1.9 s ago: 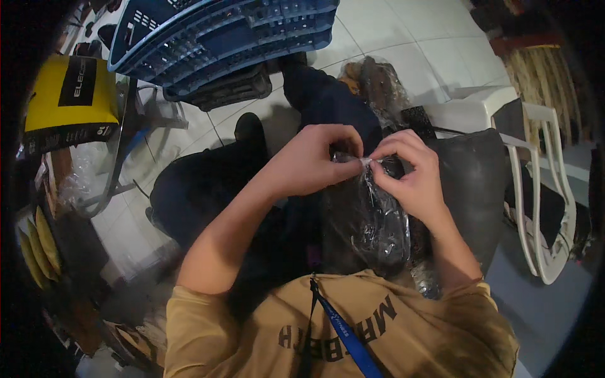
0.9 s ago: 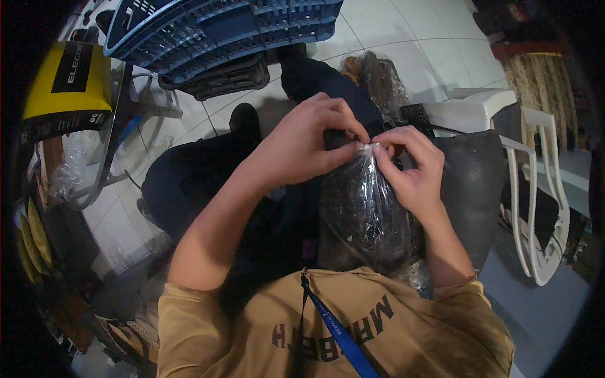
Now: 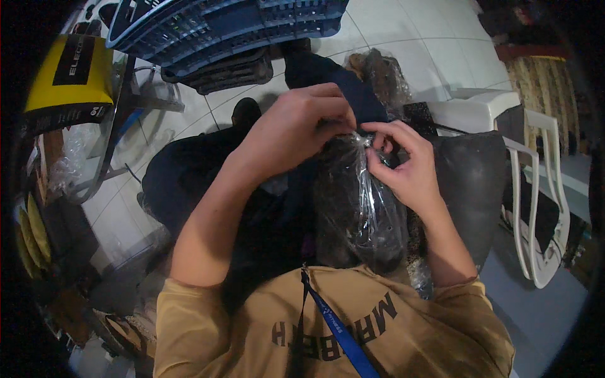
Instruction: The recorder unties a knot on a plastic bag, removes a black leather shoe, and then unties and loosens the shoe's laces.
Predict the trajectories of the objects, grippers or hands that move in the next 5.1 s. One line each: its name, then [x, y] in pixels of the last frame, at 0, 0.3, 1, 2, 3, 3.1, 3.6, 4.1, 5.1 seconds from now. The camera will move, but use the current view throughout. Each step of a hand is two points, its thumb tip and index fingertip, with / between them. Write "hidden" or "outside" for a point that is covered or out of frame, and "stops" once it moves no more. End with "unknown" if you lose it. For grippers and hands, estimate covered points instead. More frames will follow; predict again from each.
left hand: [344, 132]/[352, 122] [332, 124]/[337, 118] [354, 142]/[358, 133] [363, 141]/[361, 135] [363, 138]/[358, 135] [362, 137]/[357, 134] [352, 129]/[354, 116] [354, 139]/[352, 133] [359, 131]/[363, 104]
right hand: [371, 153]/[367, 127] [369, 153]/[367, 135] [382, 146]/[386, 137] [376, 141]/[377, 128] [377, 129]/[378, 104] [380, 127]/[381, 100] [369, 126]/[377, 81] [380, 121]/[392, 81] [377, 156]/[366, 124]

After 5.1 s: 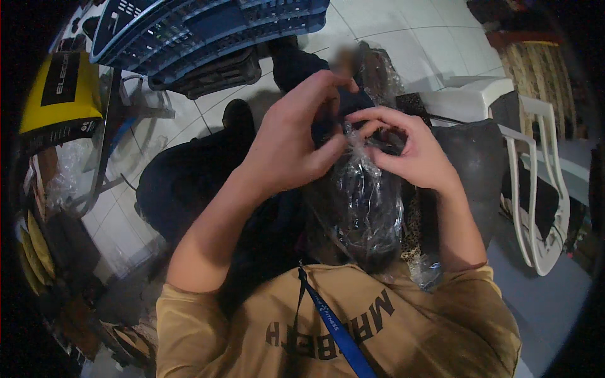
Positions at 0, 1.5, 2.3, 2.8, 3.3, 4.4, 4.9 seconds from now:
clear plastic bag: [355, 198] [353, 205] [350, 205] [352, 208] [349, 202] [343, 201] [342, 198]
left hand: [348, 128]/[350, 100] [334, 137]/[342, 125] [337, 146]/[334, 134] [334, 150]/[327, 135] [340, 131]/[339, 132] [340, 127]/[335, 128] [334, 127]/[333, 133]
right hand: [368, 153]/[356, 120] [358, 149]/[369, 110] [359, 148]/[364, 112] [354, 150]/[354, 120] [362, 139]/[365, 102] [351, 143]/[349, 103] [359, 128]/[357, 94]

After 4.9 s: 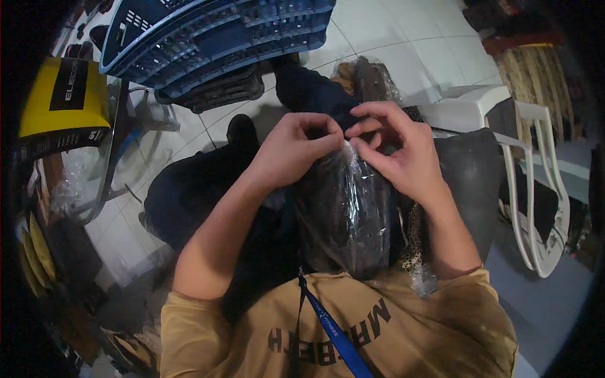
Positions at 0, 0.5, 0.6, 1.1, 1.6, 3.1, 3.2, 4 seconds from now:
clear plastic bag: [345, 210] [346, 212] [345, 212] [348, 210] [339, 221] [341, 222] [340, 223] [338, 214]
left hand: [336, 142]/[336, 148] [340, 140]/[340, 143] [337, 139]/[334, 139] [347, 139]/[345, 143] [349, 153]/[341, 144] [331, 159]/[332, 147] [330, 156]/[330, 145] [335, 142]/[332, 138]
right hand: [360, 143]/[358, 110] [357, 149]/[352, 128] [362, 151]/[351, 130] [365, 152]/[366, 143] [361, 161]/[365, 149] [355, 169]/[355, 149] stops

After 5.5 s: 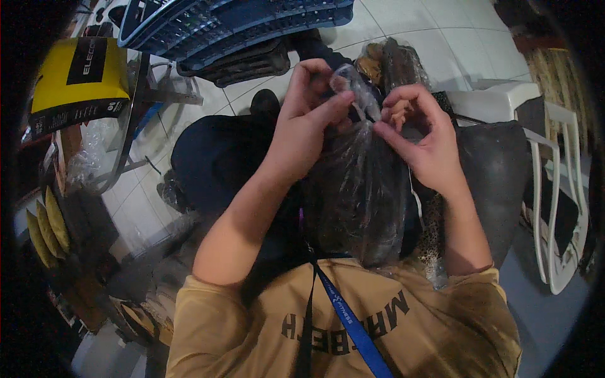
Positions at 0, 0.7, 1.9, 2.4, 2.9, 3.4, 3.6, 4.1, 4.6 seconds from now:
clear plastic bag: [355, 184] [365, 189] [363, 188] [359, 194] [359, 200] [387, 168] [378, 170] [347, 174] [380, 155]
black leather lace-up shoe: [379, 197] [391, 198] [382, 196] [378, 199] [375, 205] [387, 173] [382, 171] [370, 166] [402, 149]
left hand: [353, 99]/[335, 74] [361, 143]/[357, 82] [368, 128]/[352, 109] [361, 128]/[365, 129] [362, 185]/[347, 172] [377, 214]/[397, 209] [388, 216]/[401, 208] [354, 160]/[359, 92] [357, 152]/[323, 112]
right hand: [378, 130]/[388, 99] [406, 160]/[407, 107] [415, 160]/[427, 134] [400, 161]/[406, 136] [417, 164]/[413, 149] [428, 126]/[422, 85] [413, 160]/[398, 119] [394, 160]/[379, 89] [436, 135]/[430, 88]

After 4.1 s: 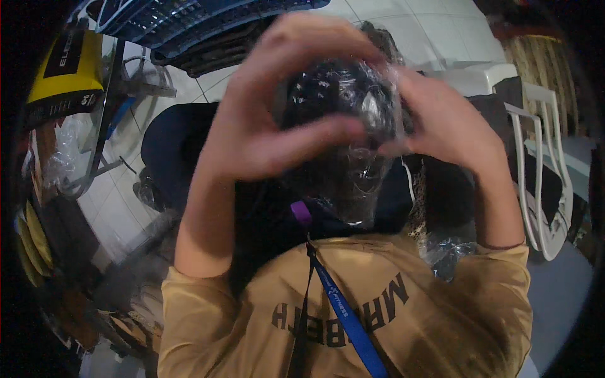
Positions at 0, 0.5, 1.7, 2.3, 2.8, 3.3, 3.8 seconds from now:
clear plastic bag: [340, 142] [367, 128] [374, 149] hidden hidden hidden hidden
black leather lace-up shoe: [364, 132] [389, 121] [477, 108] [405, 51] [369, 85] [360, 98] [364, 96]
left hand: [352, 121]/[358, 51] [345, 124]/[304, 90] [332, 149]/[339, 101] [439, 161]/[427, 142] [352, 102]/[336, 95] [329, 83]/[335, 84] [251, 86]/[246, 50]
right hand: [383, 130]/[367, 59] [423, 105]/[415, 61] [518, 98]/[504, 83] [468, 92]/[446, 76] [365, 127]/[387, 95] [384, 103]/[395, 91] [397, 93]/[405, 83]

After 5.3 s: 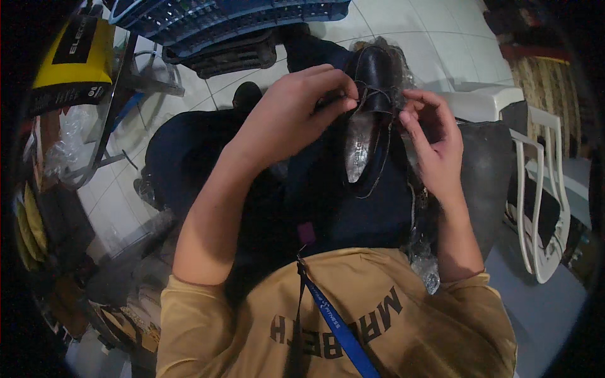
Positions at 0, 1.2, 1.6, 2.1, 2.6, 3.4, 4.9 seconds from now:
black leather lace-up shoe: [369, 115] [371, 116] [359, 132] [377, 114] stops
left hand: [351, 106]/[350, 93] [344, 104]/[353, 78] [439, 82]/[477, 87] [352, 78]/[355, 61] [373, 100]/[354, 107] [369, 105]/[357, 103] [355, 95]/[362, 83]
right hand: [399, 117]/[406, 92] [403, 115]/[410, 99] [376, 106]/[385, 84] [381, 122]/[390, 83] [378, 114]/[393, 78] [378, 115]/[390, 78] [373, 119]/[384, 79]

